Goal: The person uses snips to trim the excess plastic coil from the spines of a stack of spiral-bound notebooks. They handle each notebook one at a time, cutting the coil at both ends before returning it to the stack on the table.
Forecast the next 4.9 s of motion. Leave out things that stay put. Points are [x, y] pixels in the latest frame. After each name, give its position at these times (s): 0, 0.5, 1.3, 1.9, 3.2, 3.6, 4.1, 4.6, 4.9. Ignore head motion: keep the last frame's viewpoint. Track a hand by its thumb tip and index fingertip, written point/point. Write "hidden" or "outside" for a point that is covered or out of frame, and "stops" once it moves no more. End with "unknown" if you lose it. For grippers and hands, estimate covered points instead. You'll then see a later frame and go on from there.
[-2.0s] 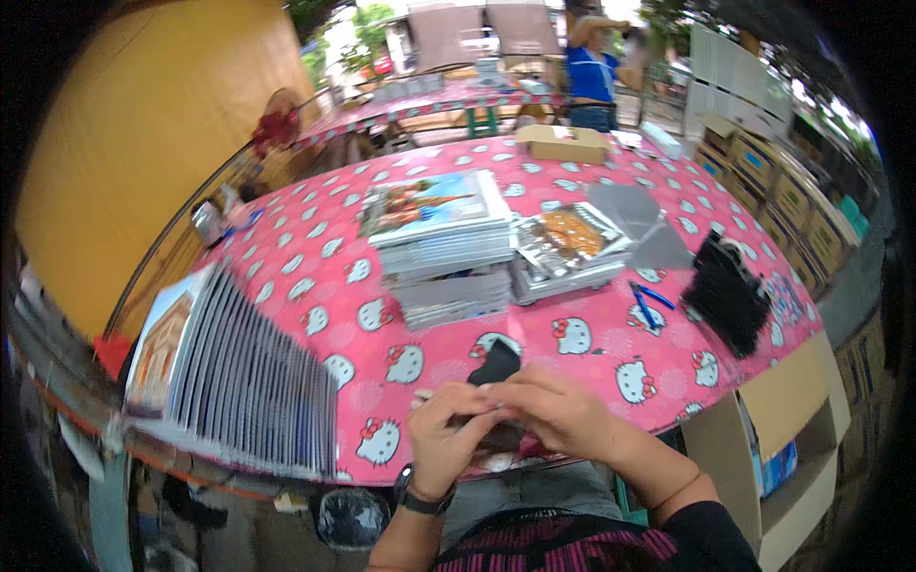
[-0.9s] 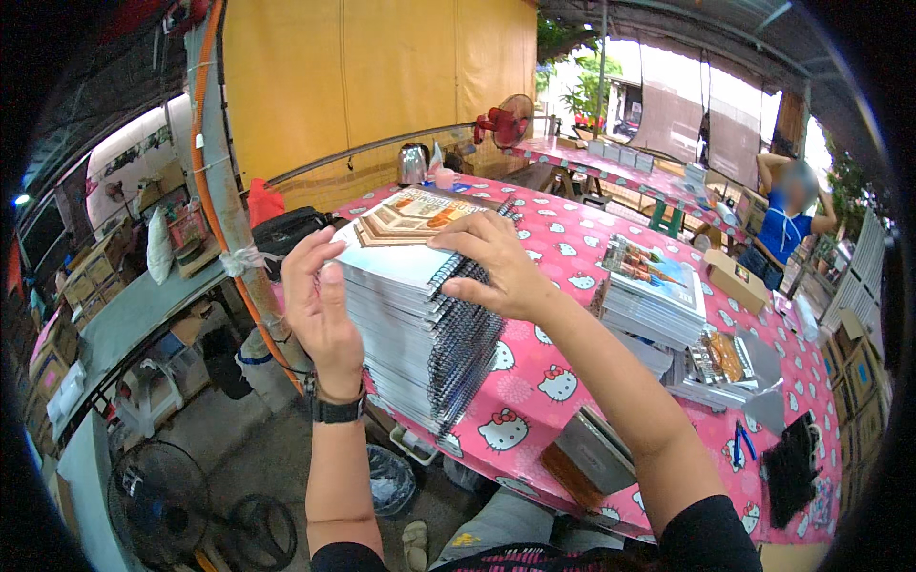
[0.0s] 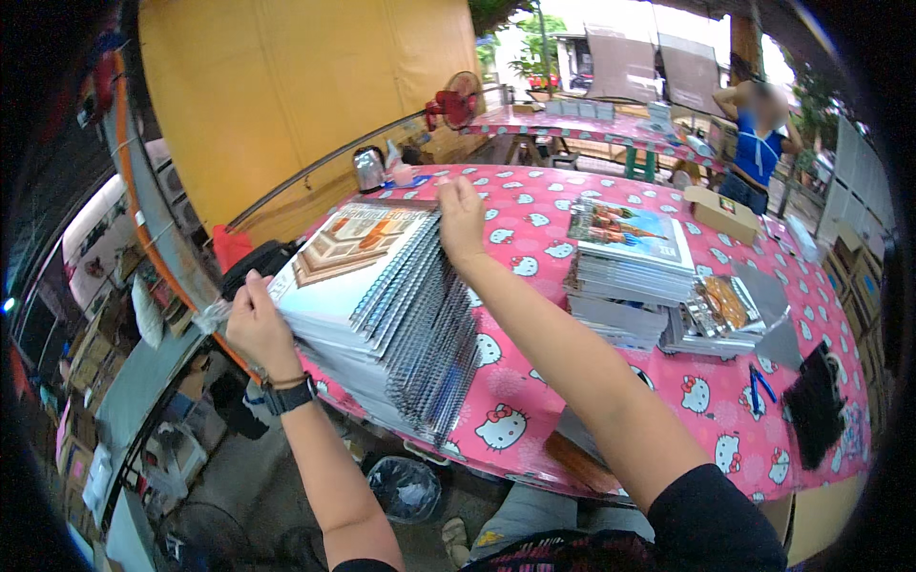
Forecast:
spiral notebook with tan building cover: [351, 259] [357, 229] stops
blue-handled snips: [759, 386] [759, 386] [759, 386] [759, 386] [759, 386] [759, 386] [759, 386] [759, 386] [799, 357]
left hand: [251, 272]/[262, 279] [287, 410]/[280, 388] [626, 442]/[631, 410] [616, 410]/[614, 389] [557, 372]/[555, 371] [560, 373]/[557, 373] stops
right hand: [441, 181]/[442, 198] [553, 308]/[550, 289] [703, 361]/[709, 341] [723, 339]/[733, 325] [713, 375]/[718, 370] [714, 374]/[718, 369] [714, 377]/[724, 371] [722, 374]/[747, 366] [727, 373]/[750, 362]

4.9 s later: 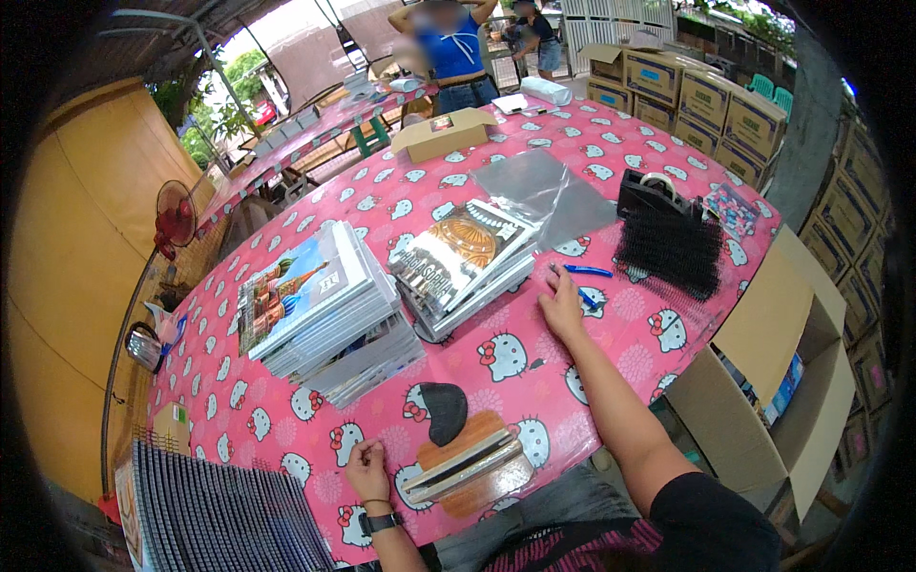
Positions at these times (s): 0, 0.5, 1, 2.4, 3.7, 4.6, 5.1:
stack of unbound Hagia Sophia notebooks: [465, 272] [465, 272] [467, 270] [522, 312] [510, 315] stops
unbound Hagia Sophia notebook: [462, 252] [462, 252] [461, 250] [515, 293] [441, 458] [448, 490] [448, 493]
left hand: [377, 443]/[376, 442] [377, 436]/[375, 431] [455, 349]/[415, 317] [459, 369]/[455, 352] [405, 502]/[388, 488] [443, 511]/[386, 482] [396, 490]/[382, 465]
right hand: [540, 296]/[557, 264] [533, 293]/[543, 258] [526, 275]/[527, 250] [579, 340]/[577, 320] [531, 408]/[526, 378] [518, 440]/[498, 380] [532, 414]/[522, 402]

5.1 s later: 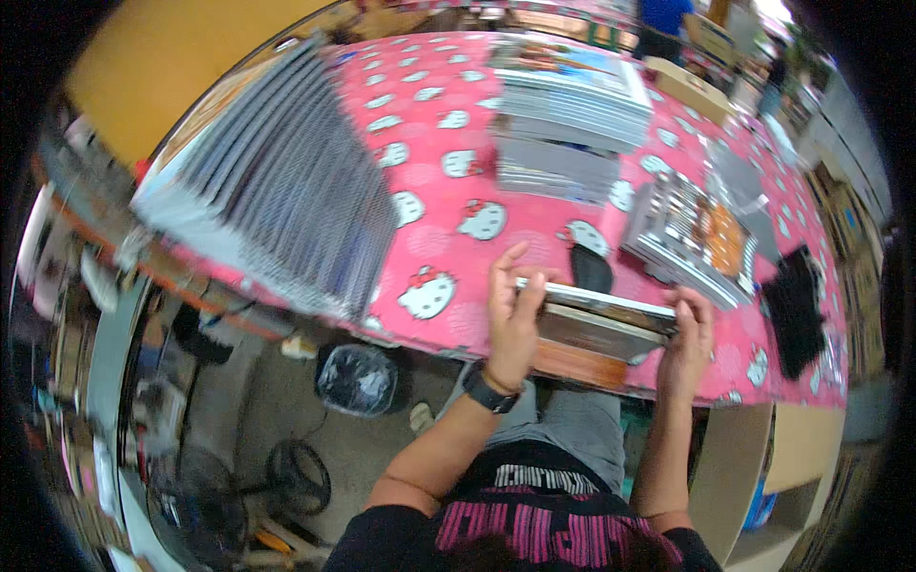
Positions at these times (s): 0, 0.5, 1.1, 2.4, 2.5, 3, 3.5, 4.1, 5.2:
blue-handled snips: [752, 275] [752, 275] [771, 238] [418, 177] [421, 179] [390, 190] [394, 192] [392, 196] [401, 197]
unbound Hagia Sophia notebook: [597, 307] [637, 305] [649, 302] stops
left hand: [538, 275]/[529, 250] [577, 325]/[555, 283] [463, 320]/[450, 301] [435, 158]/[411, 164] [438, 152]/[416, 160] [377, 179]/[357, 181] [377, 184]/[359, 178] [374, 189]/[359, 183] [376, 193]/[357, 182]
right hand: [685, 304]/[679, 291] [752, 337]/[757, 331] [764, 243]/[760, 238] [406, 183]/[417, 179] [405, 188]/[428, 171] [401, 205]/[407, 184] [404, 204]/[410, 194] [404, 215]/[409, 189] [411, 211]/[417, 199]

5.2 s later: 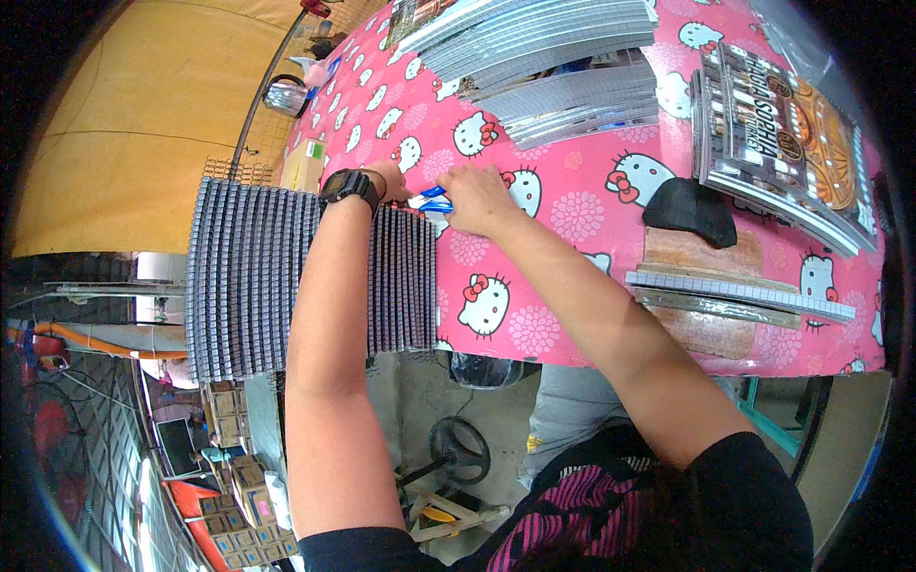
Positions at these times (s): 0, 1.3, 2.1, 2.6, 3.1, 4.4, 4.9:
blue-handled snips: [429, 200] [499, 141] [507, 176] [524, 195] [523, 203] [496, 216] [501, 216]
left hand: [412, 197]/[390, 193] [409, 371]/[424, 373] [499, 360]/[501, 355] [507, 291]/[504, 284] [265, 467]/[262, 443] [189, 352]/[203, 347] [191, 355]/[205, 346]
right hand: [447, 209]/[449, 191] [486, 164]/[487, 157] [497, 193]/[497, 187] [503, 185]/[504, 178] [515, 185]/[505, 195] [492, 199]/[484, 227] [492, 201]/[489, 212]

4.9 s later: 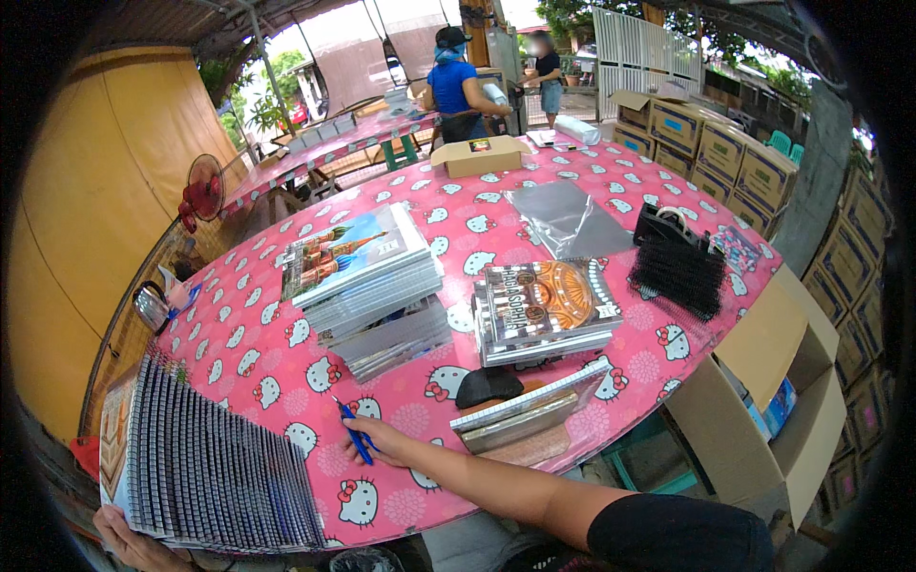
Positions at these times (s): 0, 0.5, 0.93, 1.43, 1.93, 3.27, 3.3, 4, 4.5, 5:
blue-handled snips: [353, 430] [353, 431] [352, 430] [354, 432] [352, 431] [347, 436] [347, 437] [293, 424] stops
right hand: [345, 419]/[344, 429] [343, 425]/[341, 431] [345, 426]/[343, 432] [346, 422]/[347, 433] [347, 426]/[347, 429] [339, 435]/[340, 443] [338, 436]/[340, 444] [312, 437]/[293, 412] [299, 438]/[286, 416] [291, 439]/[294, 426]

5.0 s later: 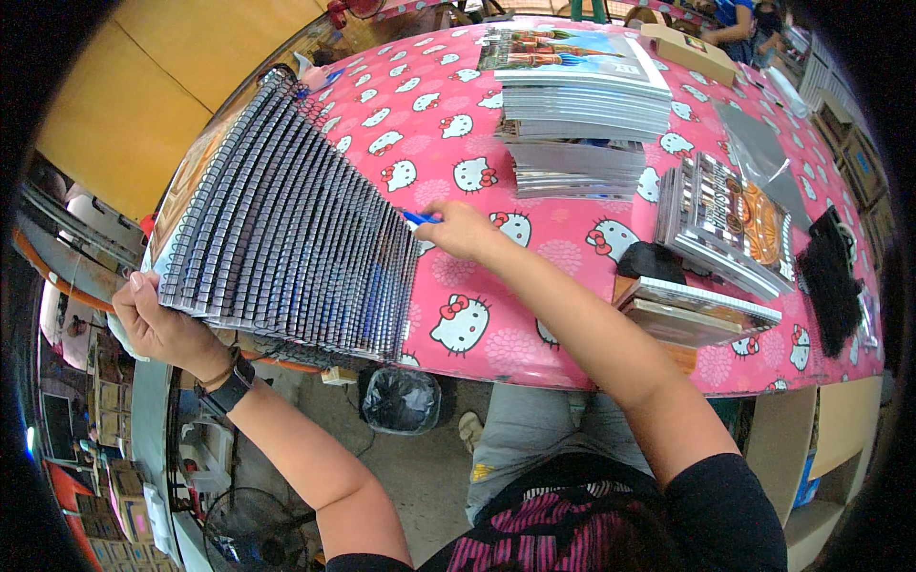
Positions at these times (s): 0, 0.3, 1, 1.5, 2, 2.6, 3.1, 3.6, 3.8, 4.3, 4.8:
blue-handled snips: [418, 217] [419, 218] [423, 245] [426, 224] [425, 234] [445, 238] [434, 226] [431, 225] [427, 226] [436, 229] [435, 229]
right hand: [417, 228]/[424, 217] [431, 237]/[431, 204] [410, 229]/[418, 242] [433, 239]/[440, 210] [427, 247]/[443, 240] [451, 252]/[464, 237] [445, 245]/[451, 217] [446, 243]/[448, 211] [442, 243]/[443, 212] [433, 248]/[453, 238] [440, 249]/[454, 226]

